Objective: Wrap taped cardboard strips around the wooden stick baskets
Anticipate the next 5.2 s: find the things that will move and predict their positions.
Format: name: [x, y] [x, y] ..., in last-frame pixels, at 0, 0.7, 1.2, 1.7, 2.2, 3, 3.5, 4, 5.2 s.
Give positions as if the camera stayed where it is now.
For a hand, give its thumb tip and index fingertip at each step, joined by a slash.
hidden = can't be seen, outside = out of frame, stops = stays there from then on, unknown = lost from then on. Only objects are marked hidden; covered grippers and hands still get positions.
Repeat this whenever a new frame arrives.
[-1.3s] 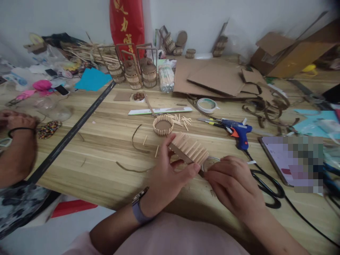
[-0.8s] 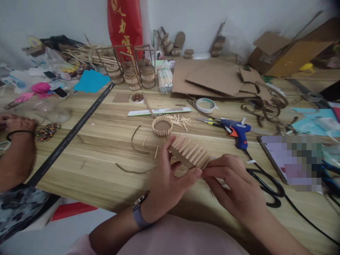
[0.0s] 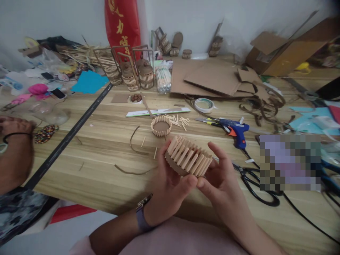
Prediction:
round wooden stick basket: [188, 158] [188, 141] [188, 142] [188, 142] [188, 142] [193, 145] [190, 143] [187, 143] [185, 142]
cardboard strip with tape pieces: [135, 174] [126, 171] [178, 171] [187, 129] [199, 135] [203, 146] [202, 144] [195, 153] [194, 149]
curved thin cardboard strip: [131, 142] [131, 142] [138, 143] [149, 174] [137, 161] stops
left hand: [195, 173]/[172, 139] [158, 164]/[157, 164] [172, 170]/[171, 176] [161, 138]/[161, 142] [174, 147]/[182, 138] [188, 156]/[184, 157] [192, 154]/[187, 155] stops
right hand: [197, 177]/[209, 144] [190, 150]/[198, 147] [185, 167]/[183, 172] [210, 127]/[209, 131] [209, 141]/[209, 144] [206, 153]/[204, 154] [213, 158]/[208, 155] [202, 161]/[196, 155] [197, 153]/[195, 156]

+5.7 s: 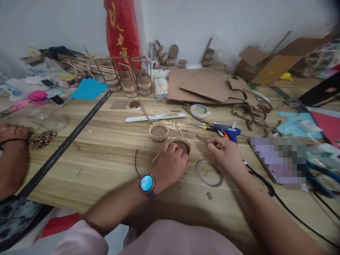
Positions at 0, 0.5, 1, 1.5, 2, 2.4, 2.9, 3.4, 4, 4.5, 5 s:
cardboard strip with tape pieces: [194, 137] [204, 162] [181, 194] [177, 184] [178, 184] [157, 177] [156, 179] [157, 180] [153, 181] stops
curved thin cardboard strip: [136, 164] [136, 164] [136, 164] [136, 164] [136, 164] [115, 177] [112, 176] stops
thin roll of double-sided tape: [210, 173] [210, 173] [210, 173] [209, 173] [209, 172] [211, 170] [204, 173] [233, 181] [214, 199] [216, 202] [216, 203]
left hand: [191, 164]/[184, 160] [203, 158]/[195, 160] [175, 195]/[170, 203] [174, 184]/[168, 194] [176, 181]/[171, 187] [176, 182]/[180, 186] [185, 184]/[185, 187] [177, 187]/[182, 187] [177, 203]/[182, 194] [178, 204]/[185, 194] [179, 203]/[185, 195]
right hand: [209, 144]/[206, 147] [210, 162]/[206, 168] [192, 187]/[189, 196] [206, 184]/[200, 179] [207, 182]/[208, 183] [213, 182]/[213, 185] [203, 187]/[201, 187] [229, 176]/[229, 179] [193, 183]/[201, 190] [194, 181]/[202, 189] [196, 182]/[200, 187]

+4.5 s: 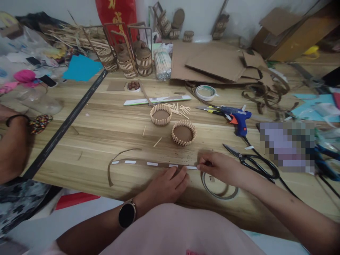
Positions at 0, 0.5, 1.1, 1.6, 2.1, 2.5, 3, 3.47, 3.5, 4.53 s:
cardboard strip with tape pieces: [156, 164] [155, 165] [152, 166] [152, 164] [150, 162] [158, 139] [140, 156] [148, 158] [148, 158] [161, 155]
thin roll of double-sided tape: [219, 183] [219, 184] [220, 184] [216, 175] [217, 171] [237, 162] [225, 125] [231, 125] stops
black scissors: [250, 161] [250, 161] [250, 161] [250, 161] [250, 161] [250, 161] [250, 161] [250, 161] [250, 161] [263, 182]
left hand: [180, 185]/[187, 176] [181, 184]/[187, 177] [189, 172]/[189, 170] [192, 167]/[190, 175] [190, 159]/[188, 166] [165, 131]/[165, 139] [181, 144]/[178, 153] [190, 151]/[189, 159] [190, 152]/[189, 160] [201, 146]/[198, 156]
right hand: [197, 164]/[205, 171] [199, 165]/[203, 170] [200, 166]/[203, 173] [208, 167]/[206, 174] [210, 165]/[197, 160] [231, 169]/[225, 156] [220, 130]/[223, 116] [206, 151]/[203, 153] [207, 151]/[205, 156] [245, 184]/[247, 162]

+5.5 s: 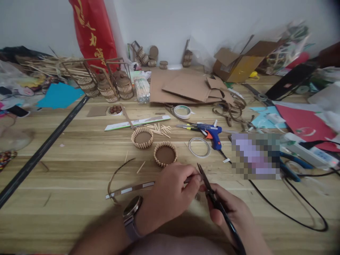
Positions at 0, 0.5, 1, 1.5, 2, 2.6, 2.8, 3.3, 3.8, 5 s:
cardboard strip with tape pieces: [151, 184] [149, 184] [147, 188] [146, 189] [145, 190] [119, 199] [119, 199] [122, 197] [138, 198] [181, 176]
black scissors: [216, 200] [233, 182] [227, 180] [228, 181] [242, 193] [216, 200] [215, 200] [230, 184] [224, 188] [224, 188]
left hand: [197, 176]/[197, 188] [194, 174]/[199, 180] [199, 178]/[190, 195] [190, 172]/[190, 181] [191, 170]/[192, 179] [196, 174]/[198, 188] [196, 174]/[197, 188] [197, 172]/[193, 184] [205, 188]/[197, 203] [192, 177]/[194, 182]
right hand: [211, 213]/[199, 193] [229, 187]/[231, 175] [225, 181]/[222, 172] [233, 188]/[231, 180] [233, 201]/[229, 174] [222, 215]/[200, 196] [216, 213]/[198, 197] [231, 189]/[230, 178] [211, 182]/[215, 197] [214, 174]/[214, 171]

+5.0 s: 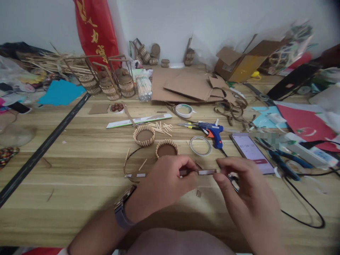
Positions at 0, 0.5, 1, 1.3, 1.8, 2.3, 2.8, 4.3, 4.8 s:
cardboard strip with tape pieces: [183, 173] [147, 169] [148, 168] [148, 168] [148, 168] [149, 167] [147, 168] [194, 167] [195, 167]
small white tape backing piece: [206, 172] hidden hidden hidden hidden hidden [212, 161] hidden hidden
left hand: [194, 174]/[196, 179] [191, 169]/[195, 174] [192, 171]/[196, 175] [192, 171]/[196, 176] [194, 173]/[198, 179] [194, 173]/[197, 178] [189, 172]/[193, 176] [191, 169]/[194, 173] [196, 171]/[198, 169]
right hand: [216, 171]/[216, 168] [200, 174]/[195, 167] [201, 171]/[196, 170] [202, 172]/[196, 173] [204, 172]/[199, 176] [202, 172]/[198, 176] [217, 161]/[216, 165] [241, 166]/[232, 166] [203, 171]/[200, 173]

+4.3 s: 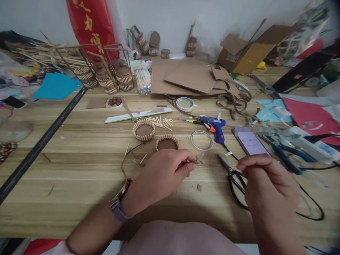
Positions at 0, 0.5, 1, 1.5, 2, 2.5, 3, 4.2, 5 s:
cardboard strip with tape pieces: [194, 162] [195, 162] [198, 165] [206, 164] [203, 157] [193, 153] [194, 158] [196, 162] [199, 163]
left hand: [192, 164]/[195, 168] [197, 166]/[199, 164] [207, 171]/[204, 157] [195, 167]/[197, 175] [196, 163]/[206, 166] [197, 166]/[195, 174] [195, 167]/[196, 171] [192, 166]/[194, 173] [195, 170]/[196, 178]
right hand: [243, 161]/[234, 160] [204, 166]/[201, 168] [198, 170]/[199, 176] [217, 156]/[218, 167] [209, 161]/[205, 160] [202, 166]/[199, 164] [204, 169]/[200, 168] [205, 170]/[197, 169] [206, 169]/[201, 173]

